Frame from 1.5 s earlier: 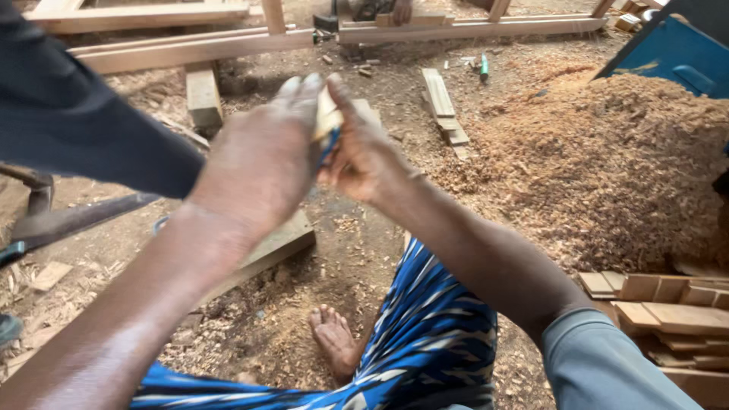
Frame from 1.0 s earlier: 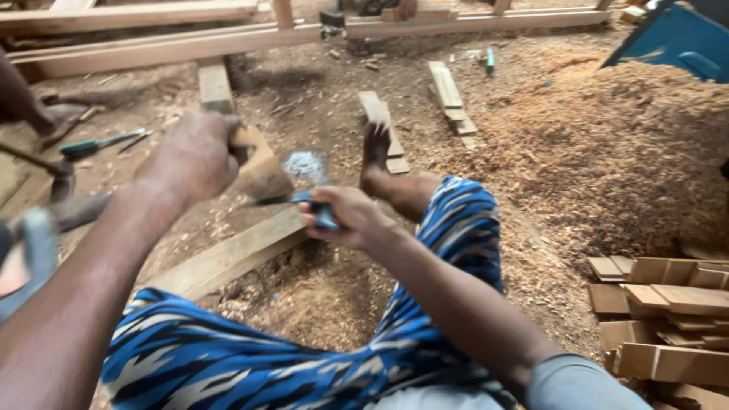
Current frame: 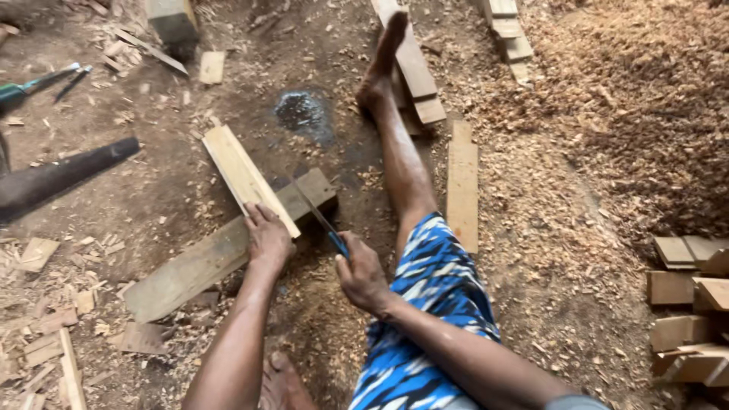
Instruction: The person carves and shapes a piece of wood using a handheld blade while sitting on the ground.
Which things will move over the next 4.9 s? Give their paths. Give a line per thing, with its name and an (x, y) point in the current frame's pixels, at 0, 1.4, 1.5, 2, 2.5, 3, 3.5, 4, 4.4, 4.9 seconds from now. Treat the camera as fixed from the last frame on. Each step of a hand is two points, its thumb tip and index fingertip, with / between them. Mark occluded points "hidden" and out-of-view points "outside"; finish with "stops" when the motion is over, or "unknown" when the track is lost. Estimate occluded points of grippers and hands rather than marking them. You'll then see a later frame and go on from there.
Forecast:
light wooden plank with notched ends: (249, 182) (249, 166) (247, 167) (252, 168) (246, 179) (245, 173) (242, 153) (238, 153) (224, 187) (298, 216)
small hand saw with blue handle: (321, 220) (321, 246) (308, 228) (299, 215) (296, 225) (312, 241) (305, 229) (381, 216) (387, 189) (380, 199)
left hand: (296, 240)/(259, 199) (292, 231)/(252, 190) (294, 230)/(254, 189) (291, 230)/(269, 203) (296, 235)/(257, 196) (293, 228)/(248, 189) (294, 226)/(250, 188) (256, 191)/(240, 160) (156, 155)/(162, 150) (256, 176)/(257, 173)
right hand: (339, 253)/(339, 233) (345, 284)/(343, 277) (330, 263)/(332, 260) (322, 260)/(326, 262) (319, 254)/(322, 254) (335, 272)/(337, 269) (326, 265)/(330, 268) (409, 276)/(409, 267) (407, 247)/(413, 252) (398, 251)/(405, 253)

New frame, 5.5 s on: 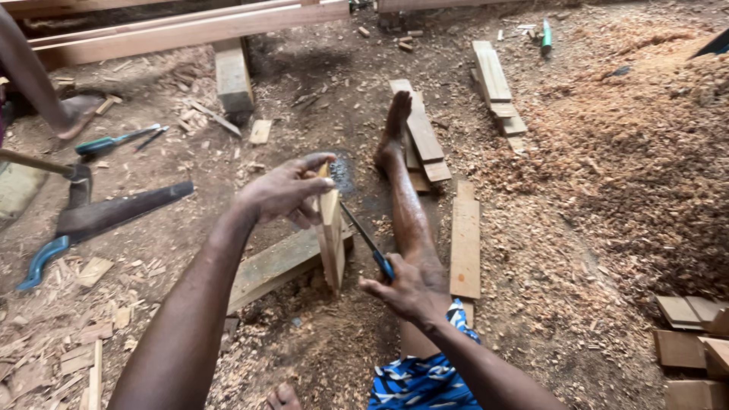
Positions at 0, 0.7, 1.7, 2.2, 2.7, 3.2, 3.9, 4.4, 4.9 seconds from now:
light wooden plank with notched ends: (330, 233) (325, 238) (286, 296) (286, 300) (284, 303) (284, 299) (287, 302) (285, 298) (283, 290)
small hand saw with blue handle: (364, 237) (356, 209) (282, 251) (259, 242) (255, 253) (263, 255) (243, 236) (252, 239) (266, 256)
left hand: (329, 188)/(330, 156) (296, 166)/(288, 186) (216, 218)/(213, 239) (221, 223)/(224, 239) (225, 225)/(223, 238) (222, 222)/(221, 235) (224, 219)/(223, 231) (232, 217)/(229, 231) (232, 218)/(230, 230)
right hand: (363, 283)/(383, 272) (369, 239)/(374, 230) (314, 285)/(309, 265) (286, 273)/(283, 256) (277, 278)/(276, 270) (283, 276)/(285, 277) (264, 257)/(266, 260) (270, 264)/(273, 263) (284, 275)/(287, 276)

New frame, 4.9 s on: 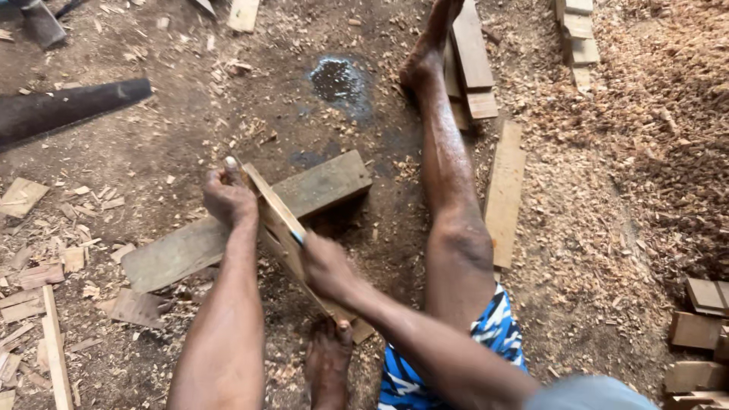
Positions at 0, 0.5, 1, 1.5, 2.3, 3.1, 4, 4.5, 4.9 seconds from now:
small hand saw with blue handle: (281, 220) (291, 226) (295, 231) (305, 243) (306, 244) (284, 209) (295, 225) (285, 213) (287, 218)
left hand: (232, 162)/(230, 176) (235, 158)/(231, 175) (237, 161)/(234, 176) (238, 160)/(236, 176) (243, 168)/(226, 180) stops
right hand: (305, 244)/(308, 245) (313, 252)/(315, 254) (319, 260)/(321, 257) (328, 268)/(326, 268) (333, 292)/(334, 286) (309, 248)/(311, 246) (325, 267)/(330, 265) (314, 251)/(321, 250) (318, 260)/(325, 258)

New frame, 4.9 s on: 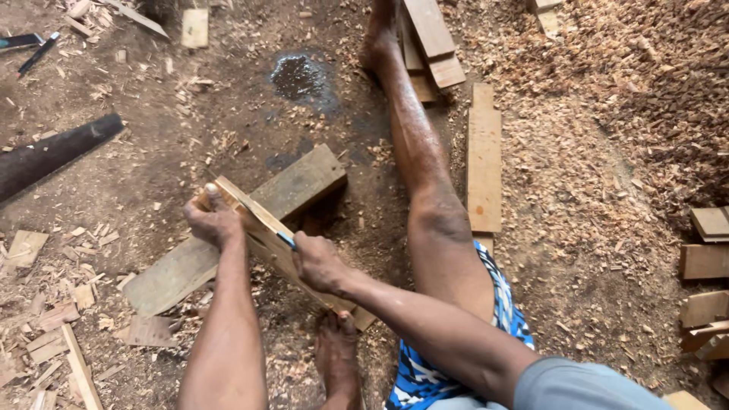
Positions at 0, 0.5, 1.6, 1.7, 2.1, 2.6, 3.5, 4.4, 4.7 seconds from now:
light wooden plank with notched ends: (285, 252) (283, 249) (305, 253) (302, 247) (304, 255) (289, 247) (288, 246) (305, 238) (304, 235)
small hand saw with blue handle: (261, 220) (279, 229) (360, 236) (361, 238) (358, 238) (317, 263) (240, 245) (248, 244) (231, 222)
left hand: (213, 183)/(204, 200) (213, 182)/(206, 197) (224, 173)/(223, 174) (226, 165)/(224, 164) (233, 165)/(233, 158) (198, 188)/(196, 177) (194, 195)/(205, 204) (197, 185)/(202, 189) (204, 186)/(206, 188)
right hand: (300, 255)/(306, 252) (316, 263)/(322, 262) (400, 284)/(407, 287) (398, 283)/(403, 285) (399, 290)/(397, 284) (356, 301)/(358, 291) (278, 274)/(281, 268) (283, 270)/(288, 268) (266, 247)/(265, 241)

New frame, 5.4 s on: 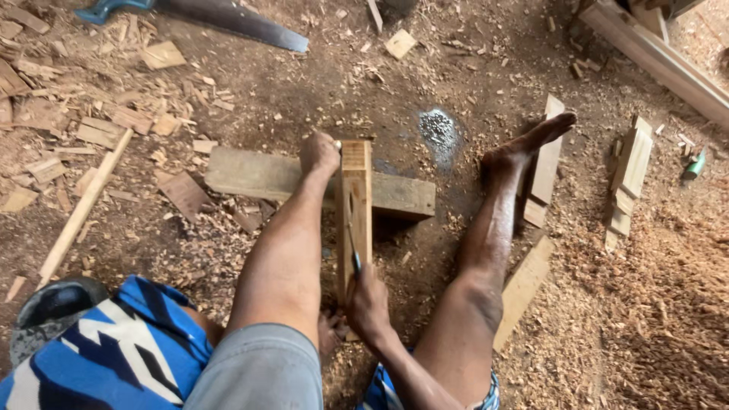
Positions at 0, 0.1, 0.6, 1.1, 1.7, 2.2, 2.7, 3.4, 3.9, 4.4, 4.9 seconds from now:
small hand saw with blue handle: (351, 233) (350, 228) (353, 220) (348, 198) (358, 213) (357, 196) (358, 198) (356, 209) (353, 182) (356, 234) (358, 226)
left hand: (333, 143)/(333, 148) (334, 146)/(334, 149) (341, 151)/(337, 150) (337, 152)/(335, 154) (349, 166)/(346, 160) (350, 167)/(347, 163) (346, 169)/(344, 167) (346, 158)/(344, 152) (344, 157)/(342, 152) stops
right hand: (354, 264)/(356, 263) (355, 271)/(357, 271) (359, 264)/(363, 261) (353, 233)/(355, 234) (351, 242)/(359, 238) (355, 221)/(360, 213) (355, 227)/(358, 231) (355, 240)/(358, 238) (350, 216)/(355, 216) (354, 278)/(359, 277) (358, 260)/(359, 262)

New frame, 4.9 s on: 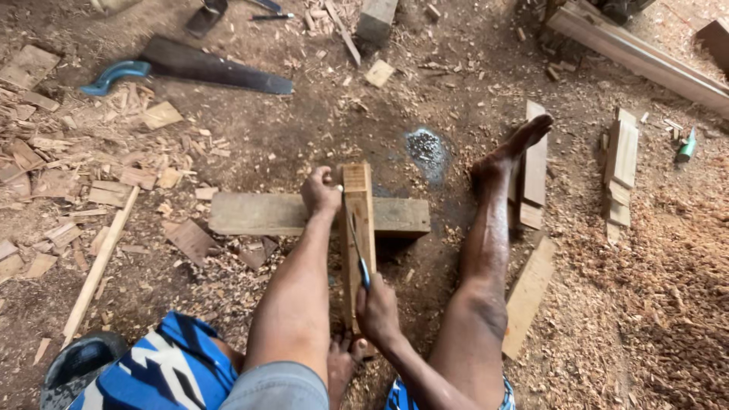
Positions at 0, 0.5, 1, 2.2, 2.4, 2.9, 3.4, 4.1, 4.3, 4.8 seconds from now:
small hand saw with blue handle: (357, 244) (359, 266) (361, 259) (353, 255) (351, 255) (354, 255) (355, 255) (350, 260) (352, 242) (398, 267)
left hand: (336, 183)/(330, 170) (337, 192)/(331, 180) (339, 193)/(335, 183) stops
right hand: (362, 277)/(363, 278) (364, 297)/(363, 293) (364, 291)/(365, 291) (350, 298)/(361, 293) (349, 299)/(361, 292) (349, 298)/(360, 295) (350, 299)/(360, 291) (350, 299)/(357, 292) (351, 281)/(356, 280) (391, 285)/(396, 276)

